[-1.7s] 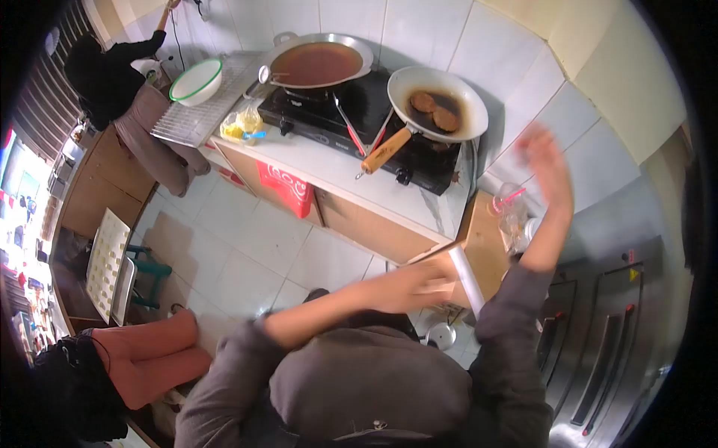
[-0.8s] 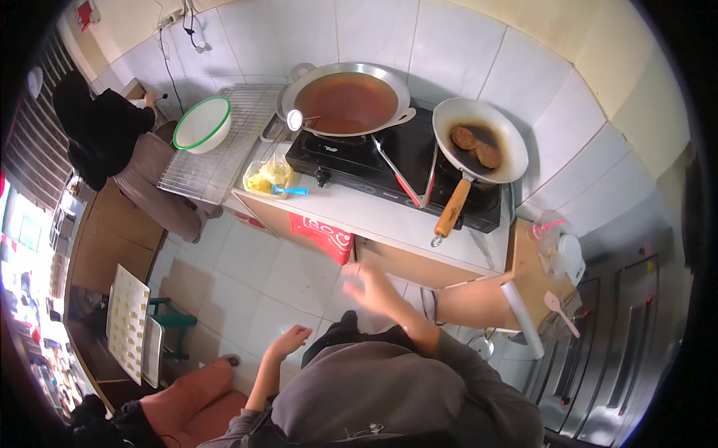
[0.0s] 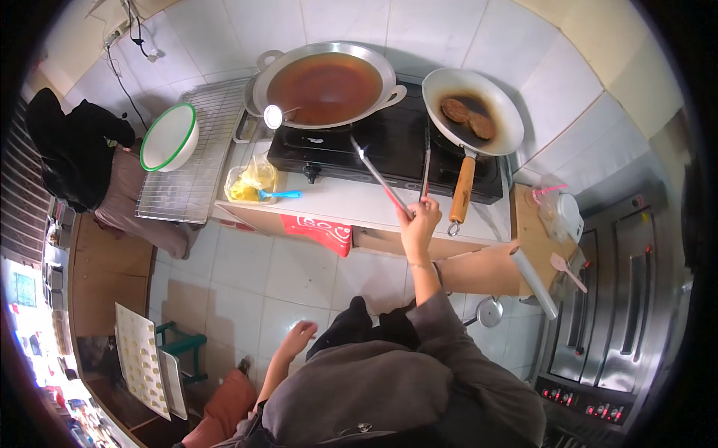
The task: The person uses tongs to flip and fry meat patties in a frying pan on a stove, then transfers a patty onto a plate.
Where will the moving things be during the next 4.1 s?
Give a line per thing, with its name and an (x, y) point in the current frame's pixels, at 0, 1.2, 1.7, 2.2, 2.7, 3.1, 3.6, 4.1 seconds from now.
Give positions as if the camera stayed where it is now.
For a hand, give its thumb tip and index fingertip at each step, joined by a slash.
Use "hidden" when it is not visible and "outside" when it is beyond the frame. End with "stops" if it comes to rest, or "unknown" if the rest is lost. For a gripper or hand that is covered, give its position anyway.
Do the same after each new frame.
metal tongs with red grips: (404, 179) (404, 270) (560, 243) (542, 128) (519, 132) (527, 120) (516, 130) (520, 141)
round brown meat patty: (481, 125) (481, 125) (481, 125) (481, 125) (492, 125) (503, 124) (500, 126) (501, 132)
left hand: (315, 326)/(314, 326) (417, 322)/(421, 296) (358, 305)/(354, 301) (384, 329)/(376, 327) (387, 331)/(380, 330) (386, 326)/(381, 325) stops
right hand: (400, 210)/(412, 209) (404, 336)/(417, 309) (555, 301)/(575, 271) (569, 150)/(566, 130) (544, 138)/(543, 132) (554, 129)/(551, 125) (543, 137)/(542, 133) (552, 151)/(544, 137)

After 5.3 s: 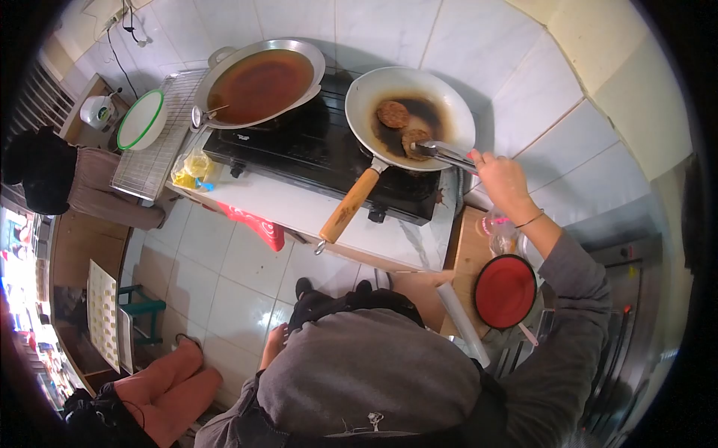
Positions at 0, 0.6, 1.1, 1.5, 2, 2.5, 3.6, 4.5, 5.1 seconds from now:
metal tongs with red grips: (448, 156) (446, 148) (441, 152) (446, 154) (428, 123) (429, 117) (431, 114) (427, 127) (458, 147)
round brown meat patty: (393, 113) (393, 113) (393, 113) (393, 113) (393, 113) (391, 113) (393, 104) (382, 131) (383, 134)
right hand: (486, 168)/(480, 153) (487, 163)/(478, 146) (480, 167)/(469, 149) (485, 172)/(475, 152) (465, 135)/(458, 117) (458, 115)/(454, 110) (464, 133)/(464, 116) (462, 149)/(458, 127) (495, 162)/(486, 141)

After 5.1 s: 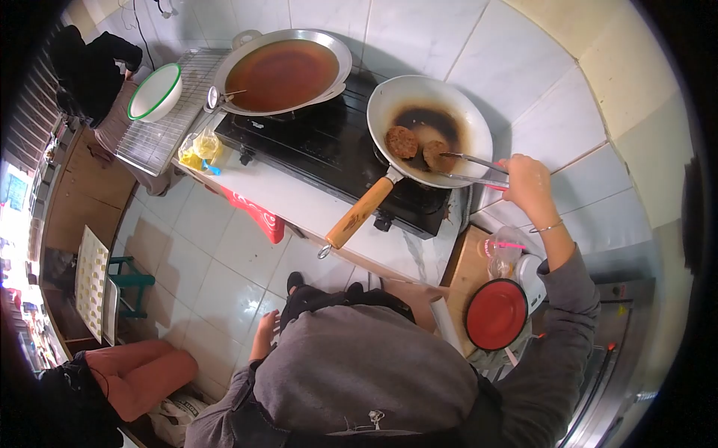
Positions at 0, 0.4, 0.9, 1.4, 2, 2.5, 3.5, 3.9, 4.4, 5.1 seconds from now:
metal tongs with red grips: (477, 170) (447, 129) (474, 163) (471, 174) (475, 171) (468, 166) (484, 143) (478, 165) (473, 176) (457, 231)
left hand: (279, 313)/(280, 312) (279, 321)/(279, 319) (278, 326)/(281, 327) (282, 319)/(283, 317) (281, 319)/(285, 320) (280, 321)/(282, 321) (279, 321)/(281, 321) (279, 324)/(283, 325) (279, 314)/(281, 314) (398, 297)/(402, 283)
right hand: (511, 190)/(505, 168) (478, 146)/(475, 130) (511, 186)/(506, 158) (504, 184)/(505, 184) (508, 184)/(509, 179) (502, 184)/(503, 181) (512, 170)/(512, 146) (512, 185)/(508, 167) (511, 189)/(507, 177) (477, 295)/(459, 271)

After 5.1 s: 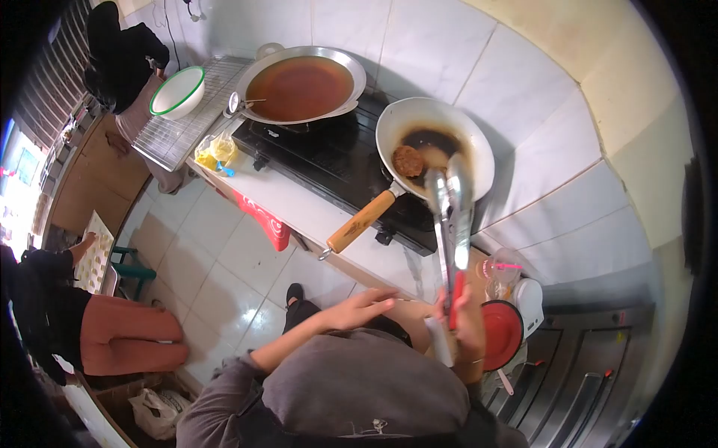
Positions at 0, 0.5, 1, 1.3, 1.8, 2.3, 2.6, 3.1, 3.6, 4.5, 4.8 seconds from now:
metal tongs with red grips: (451, 241) (412, 268) (409, 270) (411, 273) (423, 262) (460, 186) (449, 183) (449, 187) (448, 179) (456, 186) (454, 168)
left hand: (391, 302)/(396, 291) (422, 314)/(424, 304) (408, 316)/(412, 310) (411, 319)/(416, 311) (399, 308)/(404, 301) (337, 307)/(337, 308) (334, 308)/(335, 308) (330, 307)/(331, 309) stops
right hand: (466, 301)/(452, 281) (406, 328)/(411, 310) (396, 328)/(394, 315) (398, 327)/(399, 309) (433, 311)/(425, 314) (482, 197)/(487, 226) (459, 183)/(474, 209) (458, 186)/(476, 211) (457, 176)/(479, 200) (468, 185)/(489, 210) (463, 163)/(481, 188)

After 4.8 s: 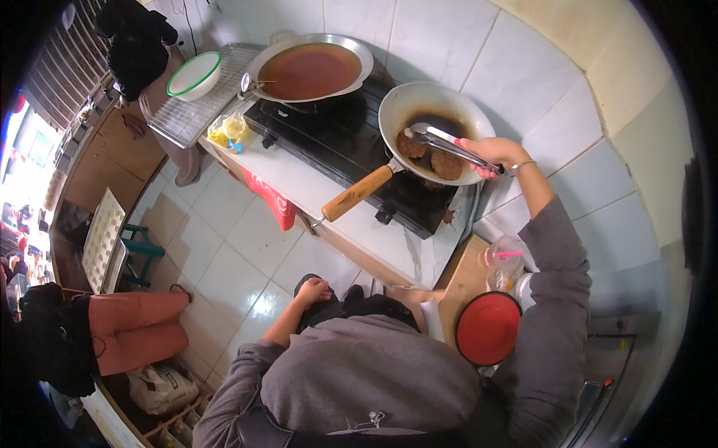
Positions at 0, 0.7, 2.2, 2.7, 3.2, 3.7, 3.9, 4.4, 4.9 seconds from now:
metal tongs with red grips: (451, 144) (449, 148) (449, 155) (455, 165) (449, 156) (448, 148) (447, 150) (449, 140) (449, 146)
right hand: (460, 139)/(479, 166) (461, 146)/(482, 172) (463, 156)/(486, 181) (465, 165)/(490, 190) (462, 158)/(488, 179) (458, 145)/(483, 168) (459, 149)/(484, 172) (461, 137)/(486, 159) (467, 144)/(491, 166)

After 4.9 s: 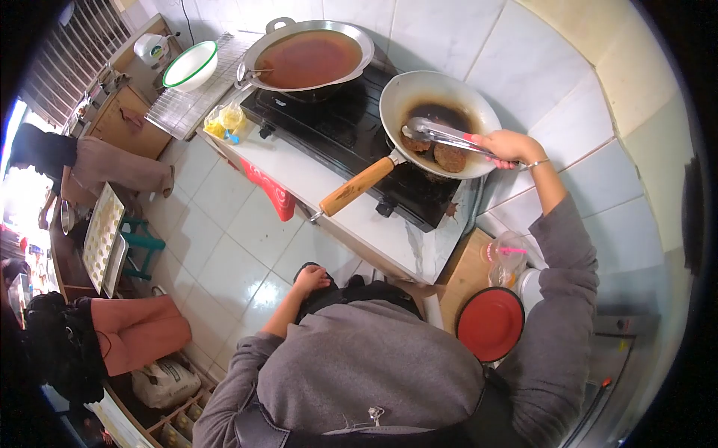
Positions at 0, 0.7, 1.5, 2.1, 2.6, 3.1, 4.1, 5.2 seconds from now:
metal tongs with red grips: (453, 138) (460, 146) (453, 141) (457, 139) (484, 101) (527, 139) (571, 229) (544, 207)
left hand: (324, 268)/(325, 270) (325, 270)/(326, 271) (320, 286)/(321, 288) (321, 282)/(323, 284) (322, 275)/(322, 277) (325, 286)/(325, 287) (420, 336)/(427, 339) (416, 322)/(421, 337)
right hand: (472, 137)/(497, 160) (480, 140)/(504, 165) (473, 130)/(500, 153) (474, 132)/(503, 157) (515, 126)/(525, 142) (553, 186)/(562, 193) (580, 284)/(577, 291) (561, 265)/(564, 264)

